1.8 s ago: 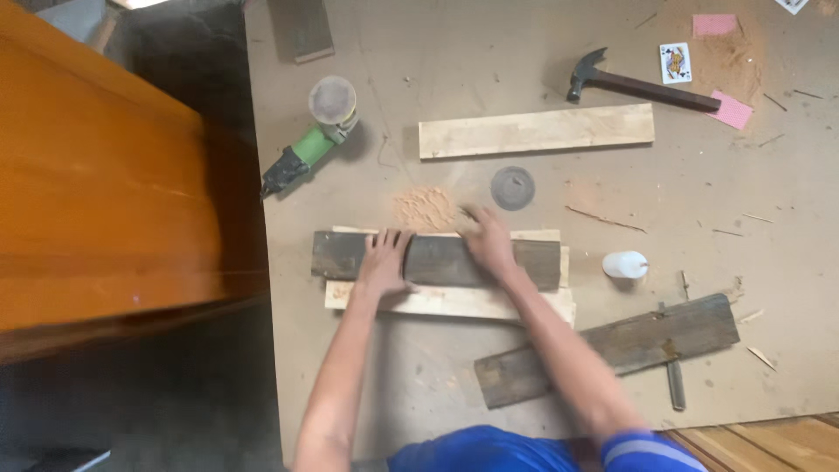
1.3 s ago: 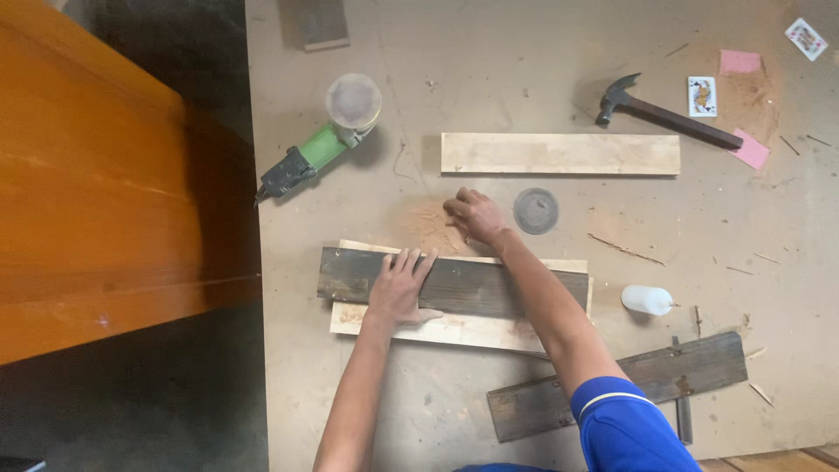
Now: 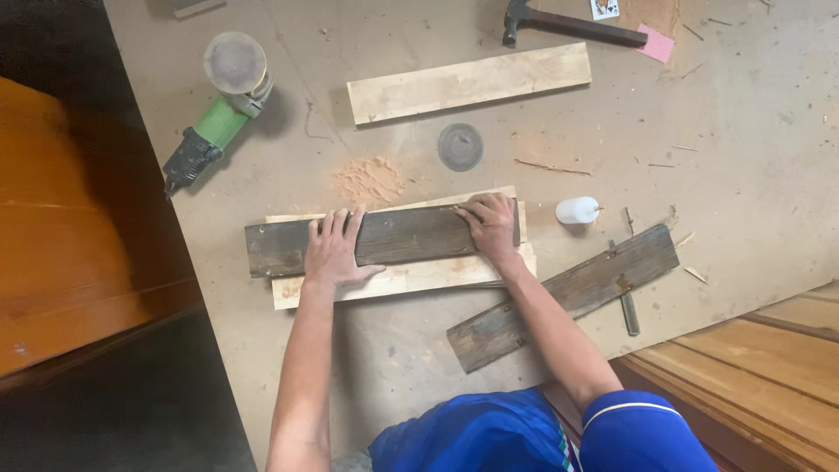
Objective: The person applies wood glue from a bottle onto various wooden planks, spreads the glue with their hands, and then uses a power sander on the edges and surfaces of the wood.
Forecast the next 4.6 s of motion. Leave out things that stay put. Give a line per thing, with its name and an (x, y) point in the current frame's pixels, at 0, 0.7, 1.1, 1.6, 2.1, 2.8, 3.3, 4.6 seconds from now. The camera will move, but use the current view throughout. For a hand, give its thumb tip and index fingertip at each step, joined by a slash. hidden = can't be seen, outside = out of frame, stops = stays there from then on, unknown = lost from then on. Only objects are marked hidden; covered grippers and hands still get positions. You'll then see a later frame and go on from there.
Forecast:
white plastic glue bottle: (578, 211) (578, 211) (578, 211) (578, 211) (578, 211) (578, 211) (536, 185) (473, 169)
right hand: (459, 208)/(460, 206) (456, 227)/(463, 202) (453, 229)/(456, 207) (450, 237)/(457, 207) (457, 230)/(465, 206) (558, 220)/(612, 211) (514, 197)/(540, 162) (480, 168)/(458, 168)

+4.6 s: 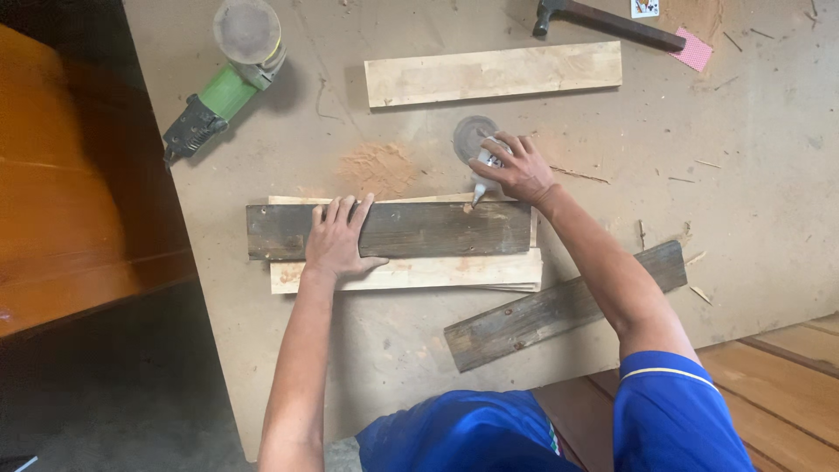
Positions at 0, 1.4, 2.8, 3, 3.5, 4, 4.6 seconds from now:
white plastic glue bottle: (488, 165) (493, 169) (609, 195) (604, 194) (601, 193) (611, 210) (610, 295)
left hand: (383, 266)/(370, 197) (385, 266)/(372, 197) (374, 158)/(375, 140) (380, 158)/(377, 159) (410, 173)/(407, 179) (468, 240)/(468, 243) (463, 244)/(468, 243)
right hand: (495, 165)/(473, 163) (505, 165)/(474, 166) (584, 194)/(629, 197) (580, 191)/(623, 199) (573, 194)/(620, 197) (578, 202)/(622, 204) (567, 284)/(598, 277)

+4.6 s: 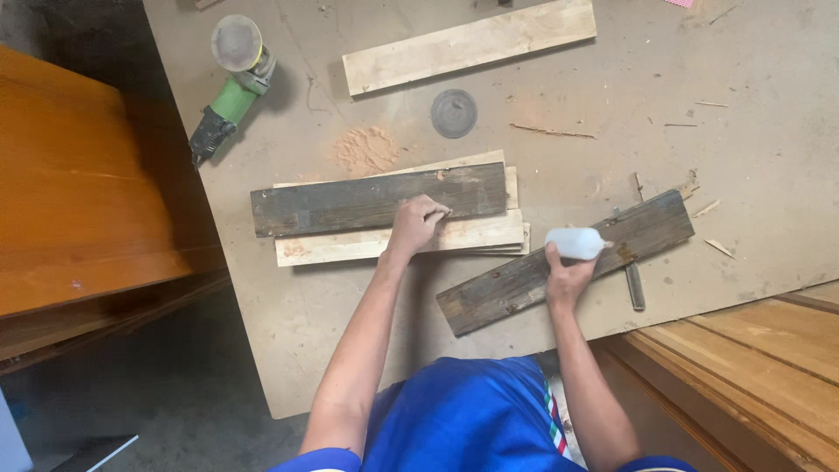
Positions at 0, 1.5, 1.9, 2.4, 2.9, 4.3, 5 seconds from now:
white plastic glue bottle: (575, 243) (554, 270) (554, 269) (555, 267) (554, 267) (548, 273) (545, 273)
left hand: (446, 213)/(450, 212) (439, 227)/(450, 207) (439, 236)/(450, 208) (437, 238)/(453, 210) (443, 239)/(451, 207) (439, 241)/(435, 232) (447, 230)/(442, 234)
right hand: (544, 241)/(577, 232) (530, 267)/(560, 260) (530, 267)/(558, 259) (531, 267)/(561, 260) (529, 266)/(561, 260) (521, 268)/(554, 259) (521, 269)/(553, 259)

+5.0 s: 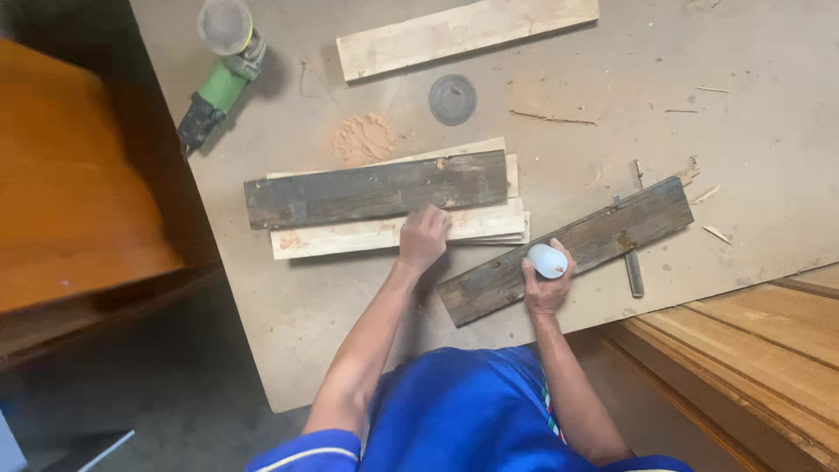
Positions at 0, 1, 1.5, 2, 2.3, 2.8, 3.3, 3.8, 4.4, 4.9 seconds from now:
white plastic glue bottle: (547, 261) (546, 262) (548, 258) (498, 232) (481, 228) (478, 227) (478, 224) (480, 223) (484, 224) (584, 174)
left hand: (447, 218)/(442, 223) (445, 197)/(443, 198) (452, 201)/(440, 201) (429, 175)/(432, 188) (407, 177)/(413, 172) (410, 177)/(415, 169) (410, 177)/(415, 169) (410, 177)/(415, 170) (406, 176)/(415, 169) (355, 135)/(356, 119)
right hand: (523, 257)/(555, 247) (520, 257)/(552, 247) (523, 257)/(555, 246) (482, 249)/(505, 228) (474, 245)/(494, 220) (478, 245)/(495, 221) (481, 244)/(495, 219) (480, 243)/(497, 218) (483, 246)/(500, 220) (558, 175)/(600, 168)

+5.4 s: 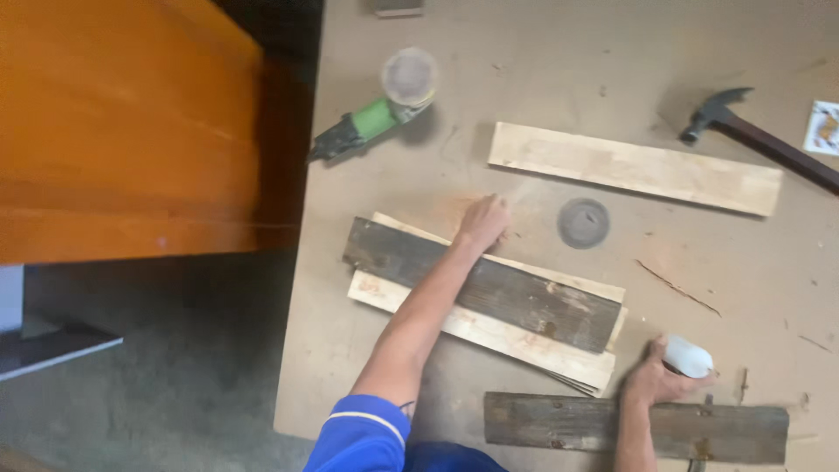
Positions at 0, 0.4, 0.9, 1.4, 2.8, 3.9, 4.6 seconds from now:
dark weathered wooden plank: (478, 285) (478, 285) (478, 285) (480, 300) (460, 286) stops
left hand: (501, 219)/(500, 212) (487, 220)/(493, 228) (348, 233)/(353, 229) (373, 248)/(370, 246) (330, 286)/(315, 270) stops
right hand: (666, 335)/(718, 369) (660, 331)/(704, 355) (655, 367)/(709, 389) (492, 356)/(499, 328) (486, 205)/(491, 198) (454, 192)/(458, 190) (383, 240)/(384, 241)

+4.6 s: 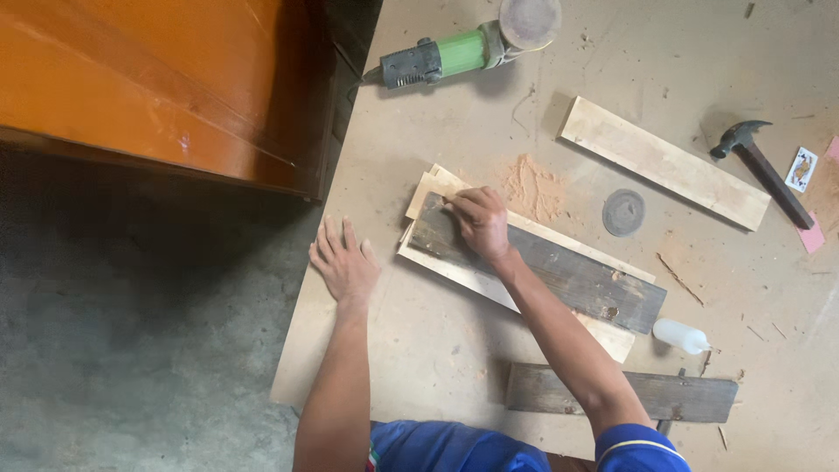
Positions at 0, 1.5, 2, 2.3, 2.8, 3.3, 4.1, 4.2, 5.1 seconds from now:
right hand: (448, 203)/(449, 204) (443, 247)/(435, 228) (445, 240)/(436, 218) (440, 261)/(428, 241) (438, 270)/(425, 249) (442, 269)/(429, 250) (432, 268)/(426, 224) (428, 265)/(423, 221) (582, 360)/(616, 352)

